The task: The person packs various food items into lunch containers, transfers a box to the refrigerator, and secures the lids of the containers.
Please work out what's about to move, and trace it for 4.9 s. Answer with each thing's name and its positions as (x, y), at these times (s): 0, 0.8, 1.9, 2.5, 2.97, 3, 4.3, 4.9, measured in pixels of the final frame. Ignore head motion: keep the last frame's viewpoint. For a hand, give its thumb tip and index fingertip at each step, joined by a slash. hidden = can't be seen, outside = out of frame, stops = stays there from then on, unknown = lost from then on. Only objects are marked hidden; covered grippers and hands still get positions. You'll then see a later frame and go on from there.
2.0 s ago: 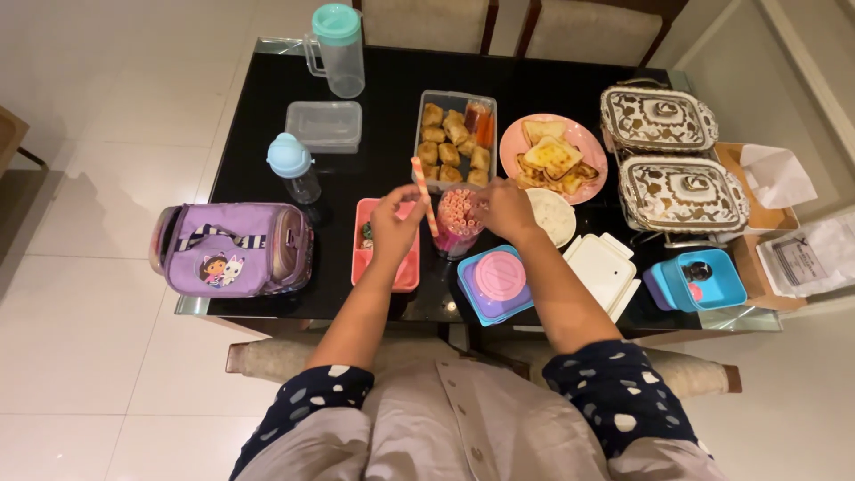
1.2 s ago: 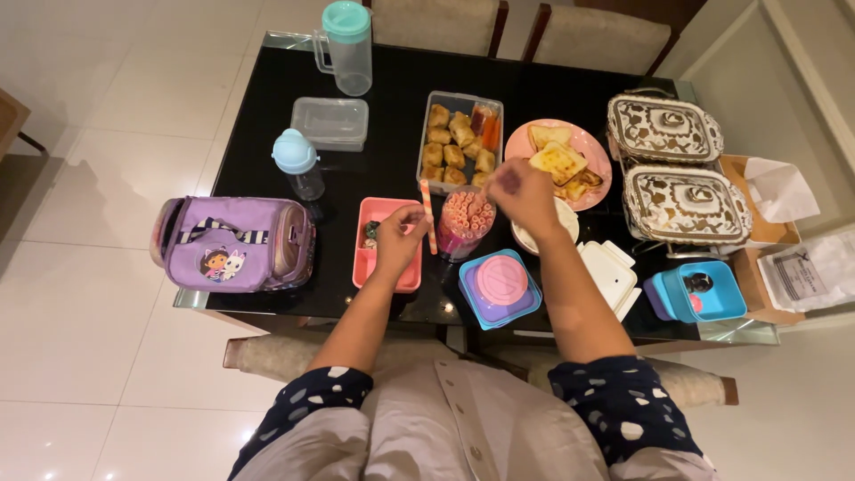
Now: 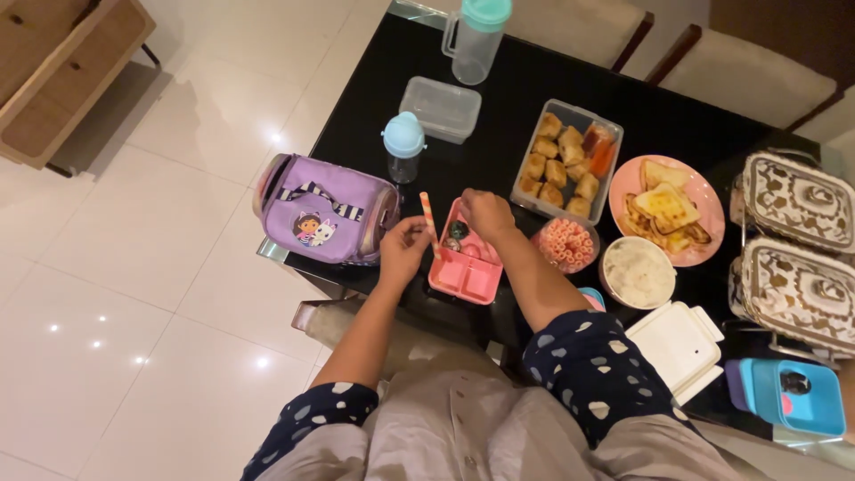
pink striped wafer stick: (430, 224) (442, 220) (479, 227) (480, 224) stops
pink striped wafer stick: (473, 235) (473, 231) (483, 225) (484, 220) stops
pink striped wafer stick: hidden hidden hidden hidden hidden hidden (570, 196) (465, 209)
left hand: (431, 230)/(430, 221) (443, 226)/(443, 220) (450, 238)/(459, 220) (450, 237)/(461, 218) (448, 230)/(453, 213) (448, 230)/(453, 214) (547, 209)/(545, 172) (464, 205)/(460, 200)
right hand: (458, 204)/(466, 201) (468, 204)/(471, 203) (478, 222)/(480, 214) (475, 222)/(482, 222) (494, 211)/(495, 198) (497, 208)/(498, 193) (578, 170)/(586, 165) (467, 221)/(471, 216)

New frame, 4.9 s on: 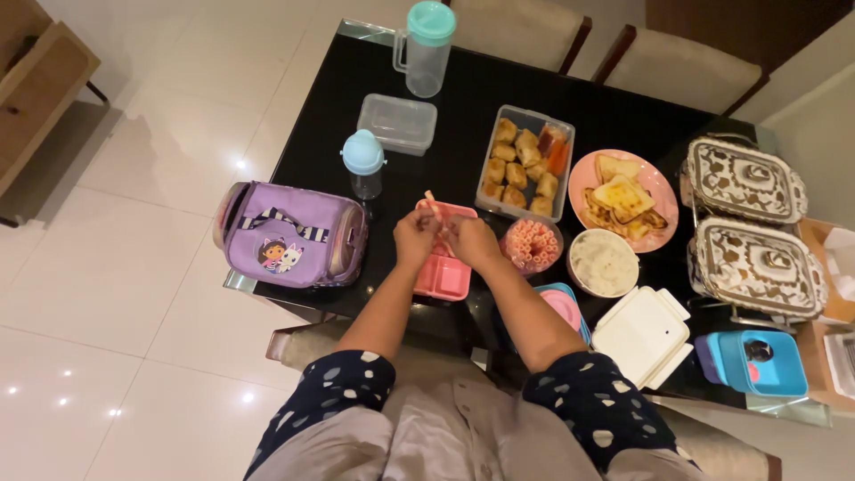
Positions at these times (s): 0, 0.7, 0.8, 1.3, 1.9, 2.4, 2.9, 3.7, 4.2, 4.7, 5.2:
pink striped wafer stick: hidden hidden hidden hidden hidden hidden hidden hidden hidden (583, 216) (650, 274)
pink wafer stick jar: (529, 247) (529, 247) (529, 247) (529, 247) (525, 245) (517, 238) (524, 238) (533, 242) (530, 235) (545, 246) (559, 237)
round pink jar lid: (562, 310) (562, 310) (562, 310) (562, 310) (555, 313) (552, 304) (566, 230) (570, 302) stops
left hand: (438, 217)/(434, 212) (426, 225)/(425, 213) (426, 226)/(427, 215) (427, 220)/(425, 210) (509, 266)/(501, 232) (514, 294)/(492, 261) (536, 268)/(507, 204) (542, 270)/(523, 211) (542, 268)/(524, 205) (556, 240)/(550, 205) (635, 277)/(636, 269)
right hand: (443, 233)/(446, 227) (449, 239)/(454, 241) (450, 241)/(454, 242) (461, 221)/(459, 215) (544, 286)/(548, 281) (535, 329)/(551, 274) (548, 258)/(576, 197) (552, 240)/(559, 229) (550, 230)/(555, 222) (627, 198)/(635, 197) (669, 288)/(683, 268)

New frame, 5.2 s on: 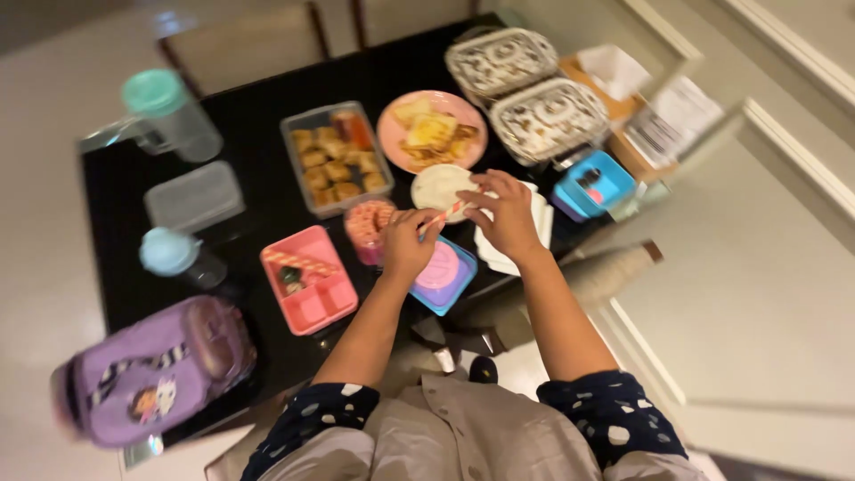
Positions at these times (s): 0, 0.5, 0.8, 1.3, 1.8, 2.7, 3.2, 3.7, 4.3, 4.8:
pink striped wafer stick: (448, 214) (584, 199) (618, 175) (628, 174) (622, 173) (618, 171) (624, 170) (621, 169) (618, 169) (611, 183)
left hand: (441, 222)/(438, 215) (554, 209)/(553, 202) (582, 191)/(586, 187) (600, 189)/(591, 187) (593, 187)/(578, 189) (588, 183)/(582, 191) (592, 183)/(585, 187) (589, 180)/(584, 182) (592, 179)/(583, 181) (589, 170)/(587, 178)
right hand: (466, 216)/(461, 194) (586, 202)/(580, 198) (608, 182)/(601, 178) (606, 186)/(596, 182) (607, 186)/(595, 181) (604, 180)/(598, 177) (607, 180)/(601, 178) (604, 177)/(600, 174) (603, 175)/(601, 175) (597, 180)/(602, 178)

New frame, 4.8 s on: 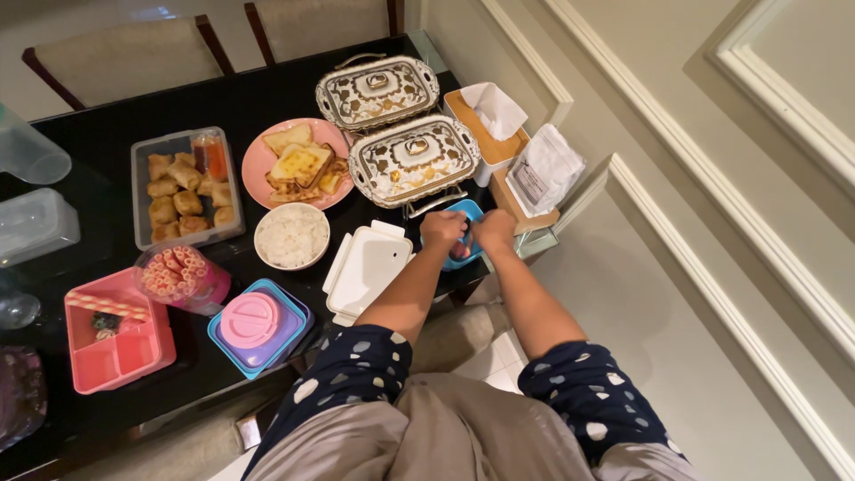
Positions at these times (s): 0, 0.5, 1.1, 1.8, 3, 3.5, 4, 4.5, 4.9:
pink striped wafer stick: (466, 232) hidden hidden (464, 249) (477, 257) stops
pink wafer stick jar: (182, 281) (182, 281) (182, 281) (182, 281) (174, 301) (160, 305) (125, 313) (131, 311) (170, 359)
round pink jar lid: (250, 319) (250, 319) (250, 319) (250, 319) (239, 310) (158, 285) (123, 294) (135, 285) (187, 302)
left hand: (465, 211)/(465, 218) (469, 215)/(459, 218) (469, 220)/(458, 216) (453, 218)/(441, 221) (201, 311)/(125, 280) (213, 304)/(152, 266) (198, 311)/(136, 267) (210, 308)/(155, 249) (217, 334)/(243, 269)
right hand: (475, 220)/(482, 218) (498, 210)/(496, 210) (496, 212)/(493, 209) (477, 218)/(477, 224) (232, 338)/(233, 275) (191, 309)/(123, 273) (158, 318)/(87, 280) (136, 306)/(118, 238) (216, 338)/(162, 295)

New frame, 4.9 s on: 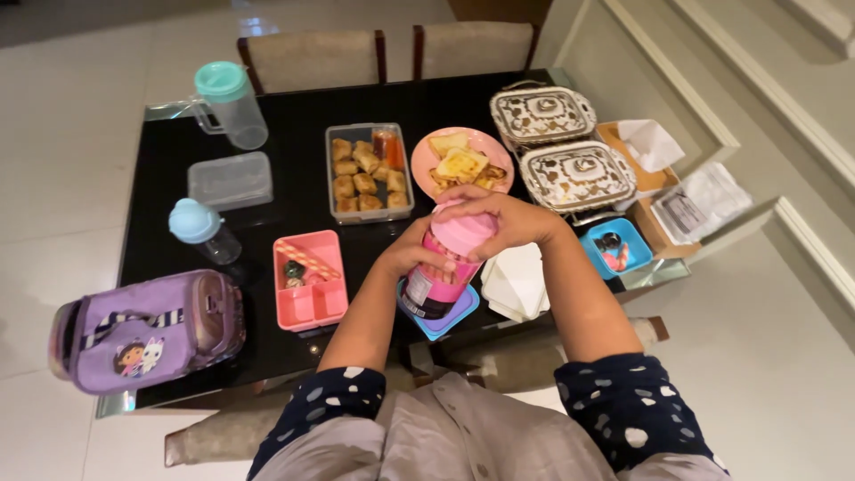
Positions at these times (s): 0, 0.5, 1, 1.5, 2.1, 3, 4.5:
pink striped wafer stick: (621, 257) (621, 257) (621, 257) (621, 257) (621, 257) (621, 257) (592, 277)
pink wafer stick jar: (442, 271) (467, 254) (505, 253) (563, 244) (669, 248) (695, 276) (657, 239)
round pink jar lid: (464, 228) (489, 228) (525, 234) (598, 219) (695, 224) (711, 240) (683, 223)
blue square snack container: (616, 249) (616, 249) (616, 249) (616, 249) (615, 250) (614, 251) (595, 265)
left hand: (450, 266)/(462, 221) (488, 267)/(474, 205) (529, 275)/(515, 211) (599, 253)/(579, 203) (695, 268)/(665, 210) (606, 245)/(567, 224) (567, 276)/(539, 264)
right hand: (475, 263)/(438, 222) (482, 233)/(477, 209) (510, 234)/(524, 205) (574, 221)/(608, 191) (678, 215)/(694, 200) (696, 264)/(710, 217) (612, 249)/(612, 241)

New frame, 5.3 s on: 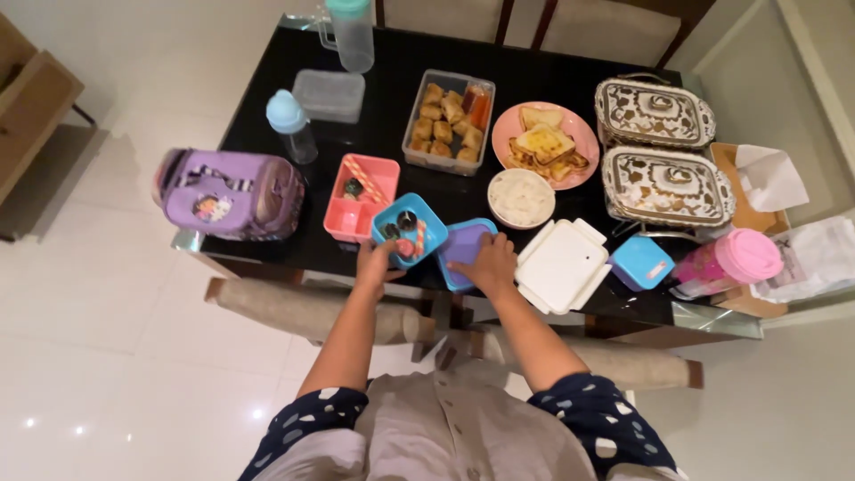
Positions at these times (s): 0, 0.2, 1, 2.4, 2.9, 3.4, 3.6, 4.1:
blue square snack container: (409, 230) (411, 229) (414, 218) (425, 211) (419, 230) (400, 222) (391, 208) (346, 189)
purple square lid: (468, 253) (468, 248) (489, 203) (433, 208) (422, 225) (399, 217) (390, 201) (343, 183)
left hand: (395, 243)/(388, 239) (397, 240)/(394, 236) (402, 230)/(400, 227) (428, 219)/(402, 193) (390, 203)/(394, 216) (359, 203)/(366, 214) (380, 201)/(378, 218) (328, 183)/(333, 201)
right hand: (448, 267)/(484, 240) (454, 269)/(489, 233) (493, 201)/(499, 194) (439, 203)/(447, 171) (435, 188)/(437, 207) (416, 199)/(414, 216) (412, 185)/(405, 207) (352, 181)/(367, 181)

